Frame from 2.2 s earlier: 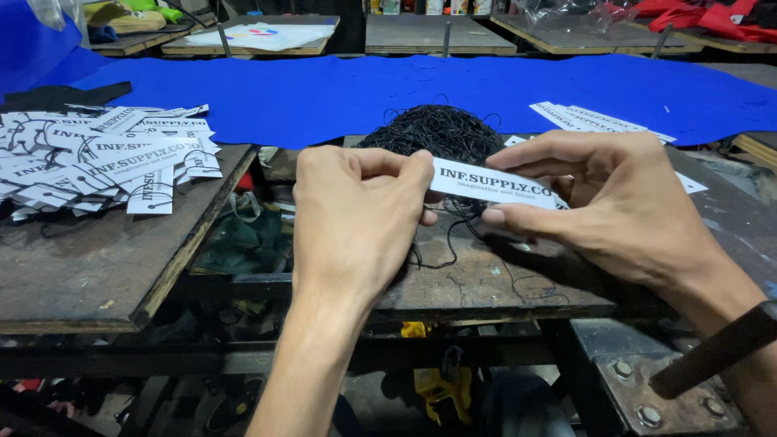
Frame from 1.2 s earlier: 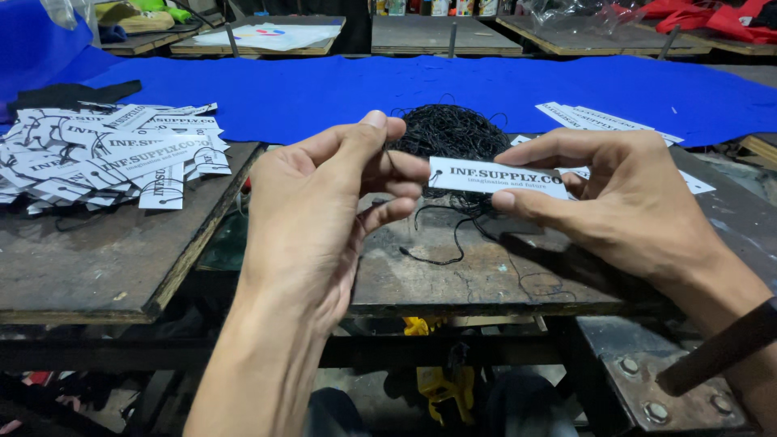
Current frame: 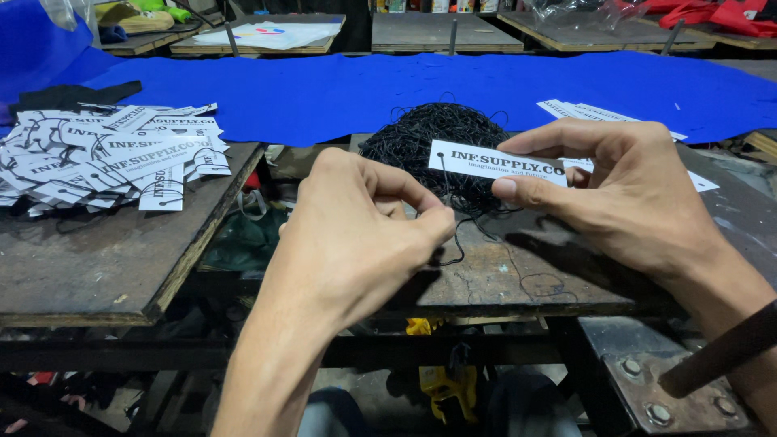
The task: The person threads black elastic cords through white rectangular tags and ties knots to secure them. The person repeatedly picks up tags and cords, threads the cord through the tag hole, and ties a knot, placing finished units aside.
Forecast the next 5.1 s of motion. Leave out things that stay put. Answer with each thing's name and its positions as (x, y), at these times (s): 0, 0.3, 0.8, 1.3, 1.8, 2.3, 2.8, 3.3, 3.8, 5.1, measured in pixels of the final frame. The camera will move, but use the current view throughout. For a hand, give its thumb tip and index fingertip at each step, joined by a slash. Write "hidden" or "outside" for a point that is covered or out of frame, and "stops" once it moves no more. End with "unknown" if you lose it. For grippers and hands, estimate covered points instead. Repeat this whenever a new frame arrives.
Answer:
white printed tag: (498, 164) (498, 161) (501, 162) (495, 209) (494, 207) (499, 179) (506, 159) (497, 162) (500, 201) (507, 199)
black elastic cord: (447, 188) (444, 192) (452, 182) (437, 229) (429, 222) (437, 181) (450, 170) (447, 171) (448, 212) (443, 195)
left hand: (441, 219)/(450, 249) (433, 235)/(441, 263) (423, 225)/(433, 241) (406, 197)/(424, 213) (418, 201)/(426, 226) (430, 209)/(437, 237) (448, 208)/(456, 233) (450, 221)/(459, 218) (448, 218)/(459, 203) (439, 218)/(407, 119)
right hand: (496, 190)/(496, 159) (498, 183)/(499, 156) (508, 185)/(501, 160) (498, 235)/(487, 195) (489, 236)/(486, 191) (495, 204)/(506, 160) (494, 190)/(510, 148) (500, 193)/(500, 157) (515, 225)/(488, 189) (505, 229)/(505, 180)

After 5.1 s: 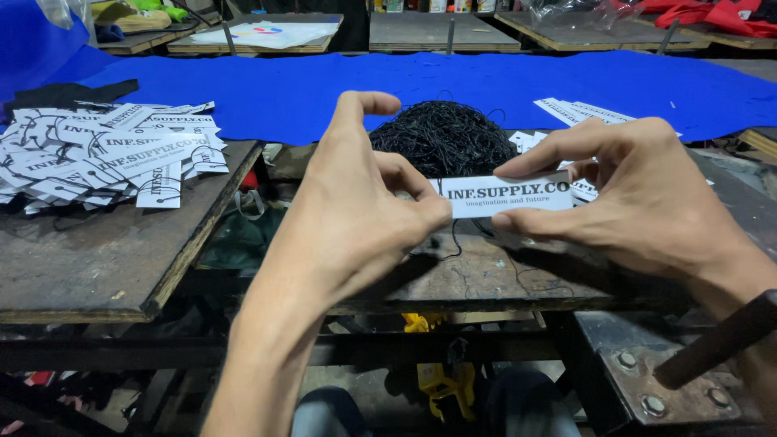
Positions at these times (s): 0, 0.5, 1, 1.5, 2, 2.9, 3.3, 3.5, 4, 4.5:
white printed tag: (503, 194) (492, 173) (489, 188) (476, 191) (468, 195) (105, 147) (154, 152) (153, 155) stops
black elastic cord: (439, 189) (437, 176) (435, 194) (423, 200) (418, 197) hidden hidden hidden (122, 175) (122, 175)
left hand: (435, 212)/(403, 114) (448, 203)/(391, 138) (445, 173)/(381, 119) (434, 187)/(416, 138) (426, 219)/(428, 170) (112, 145)/(87, 122) (131, 147)/(138, 124) (196, 131)/(197, 125) (379, 175)/(389, 175) (441, 178)/(442, 174)
right hand: (501, 224)/(501, 175) (492, 194)/(500, 157) (492, 218)/(483, 176) (480, 222)/(470, 177) (471, 219)/(464, 180) (494, 192)/(496, 164) (506, 181)/(504, 173) (513, 171)/(509, 165) (495, 177)/(484, 146) (493, 182)/(493, 183)

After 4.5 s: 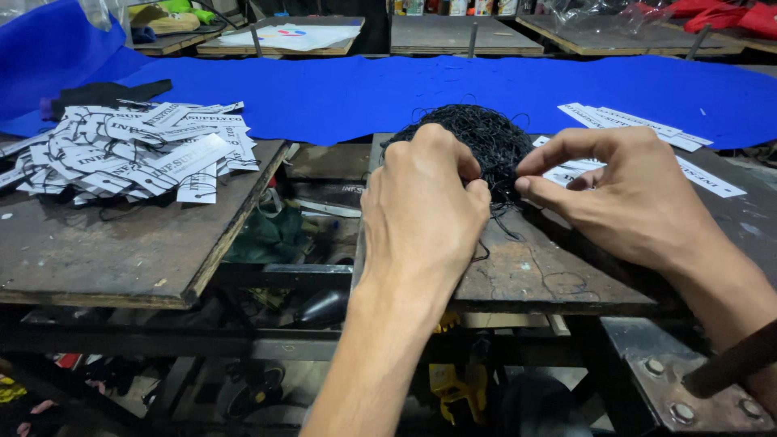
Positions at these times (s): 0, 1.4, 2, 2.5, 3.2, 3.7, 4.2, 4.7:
black elastic cord: hidden (516, 152) (526, 163) (517, 170) (511, 151) (522, 179) (505, 207) (491, 208)
small dark plastic clip: hidden hidden hidden hidden hidden hidden (532, 254) (537, 275)
left hand: (469, 180)/(470, 176) (494, 144)/(503, 148) (515, 162)/(527, 162) (505, 164)/(513, 150) (448, 167)/(461, 152) (523, 145)/(531, 187) (477, 136)/(485, 142) (419, 103)/(423, 105)
right hand: (520, 186)/(519, 187) (521, 155)/(527, 153) (518, 176)/(522, 154) (513, 189)/(525, 163) (551, 147)/(557, 139) (529, 193)/(531, 178) (528, 244)/(531, 244) (551, 282)/(547, 283)

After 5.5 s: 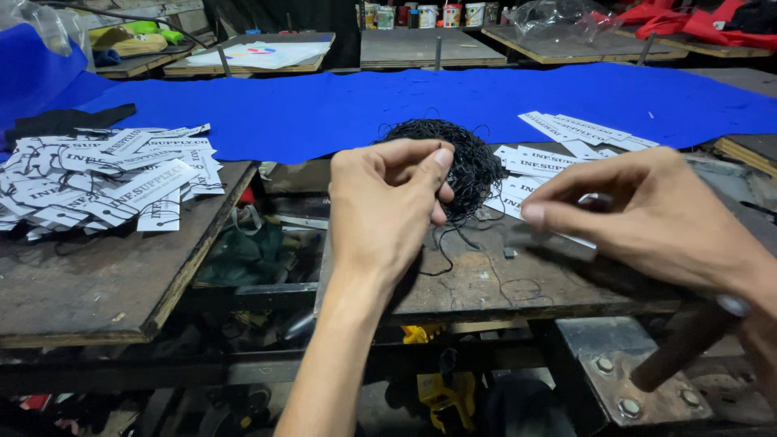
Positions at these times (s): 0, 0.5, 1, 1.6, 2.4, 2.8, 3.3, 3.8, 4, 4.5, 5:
white printed tag: (532, 187) (532, 187) (541, 191) (554, 184) (543, 176) (523, 165) (506, 186) (506, 180) (507, 179) (506, 181) (500, 186)
black elastic cord: (447, 182) (461, 194) (459, 205) (463, 199) (456, 199) (448, 198) (452, 198) (459, 180) (461, 172) (462, 169) (467, 206)
left hand: (447, 150)/(456, 150) (468, 170)/(469, 167) (458, 185)/(463, 177) (467, 175)/(467, 176) (455, 179)/(455, 180) (453, 172)/(447, 174) (456, 186)/(464, 177) (453, 169)/(464, 175) (461, 174)/(470, 174) (451, 176)/(471, 173) (481, 178)/(469, 189)
right hand: (523, 217)/(522, 218) (536, 203)/(543, 203) (534, 204)/(546, 197) (539, 191)/(552, 181) (522, 206)/(530, 170) (509, 191)/(505, 150) (496, 210)/(487, 171) (496, 204)/(491, 171) (496, 203)/(490, 169) (498, 208)/(492, 170) (496, 217)/(488, 174)

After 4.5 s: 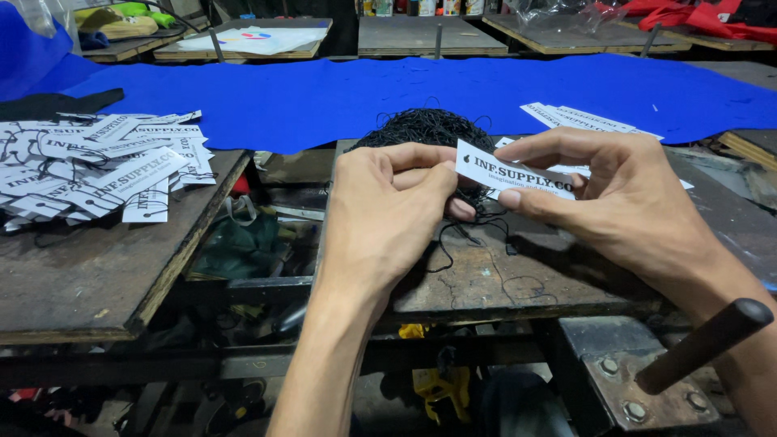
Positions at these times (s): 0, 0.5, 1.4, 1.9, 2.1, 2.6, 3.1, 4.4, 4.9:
white printed tag: (515, 174) (514, 180) (510, 176) (506, 174) (507, 173) (508, 174) (518, 160) (505, 211) (515, 200)
black elastic cord: (466, 160) (471, 200) (448, 157) (444, 182) (443, 187) (450, 179) (466, 182) (449, 229) (457, 208)
left hand: (455, 168)/(475, 165) (487, 171)/(473, 182) (439, 112)/(448, 105) (435, 146)/(438, 146) (432, 159)/(440, 170) (460, 177)/(453, 190) (455, 219)/(464, 240) (438, 196)/(442, 197) (433, 197)/(444, 233)
right hand: (502, 202)/(496, 162) (500, 212)/(492, 166) (502, 202)/(500, 160) (496, 201)/(497, 162) (498, 200)/(498, 162) (498, 204)/(499, 162) (508, 185)/(510, 147) (500, 235)/(488, 196) (496, 222)/(498, 184)

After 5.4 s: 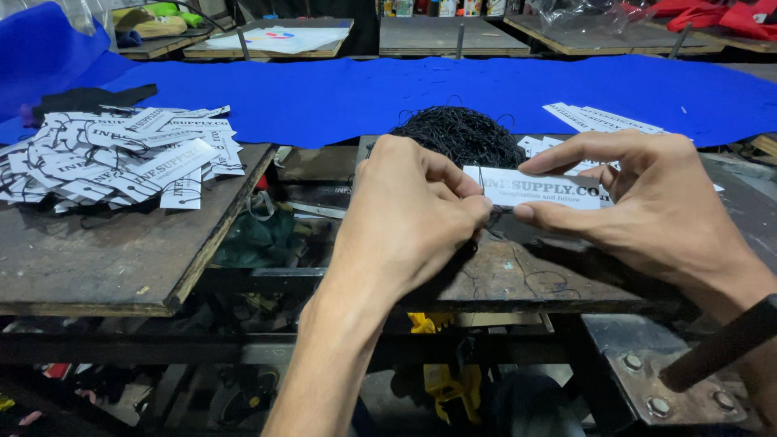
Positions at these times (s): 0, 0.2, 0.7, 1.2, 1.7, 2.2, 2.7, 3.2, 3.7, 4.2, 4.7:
white printed tag: (534, 191) (529, 185) (530, 168) (527, 191) (522, 214) (530, 208) (526, 190) (524, 173) (536, 193) (454, 165) (207, 125)
black elastic cord: (482, 186) (481, 183) (485, 171) (482, 188) (468, 217) (470, 216) (479, 182) (483, 167) (482, 195) (426, 167) (191, 129)
left hand: (479, 203)/(480, 224) (484, 206)/(484, 224) (498, 220)/(490, 220) (463, 201)/(469, 192) (463, 178)/(463, 189) (451, 191)/(473, 208) (504, 206)/(490, 226) (513, 198)/(499, 219) (495, 169)/(488, 188) (418, 167)/(419, 149) (203, 131)/(189, 109)
right hand: (517, 214)/(522, 175) (518, 215)/(523, 169) (522, 194)/(525, 159) (525, 210)/(514, 181) (517, 244)/(508, 191) (512, 240)/(512, 190) (515, 217)/(516, 179) (518, 205)/(525, 165) (527, 219)/(515, 171) (535, 193)/(533, 143) (536, 188)/(535, 154)

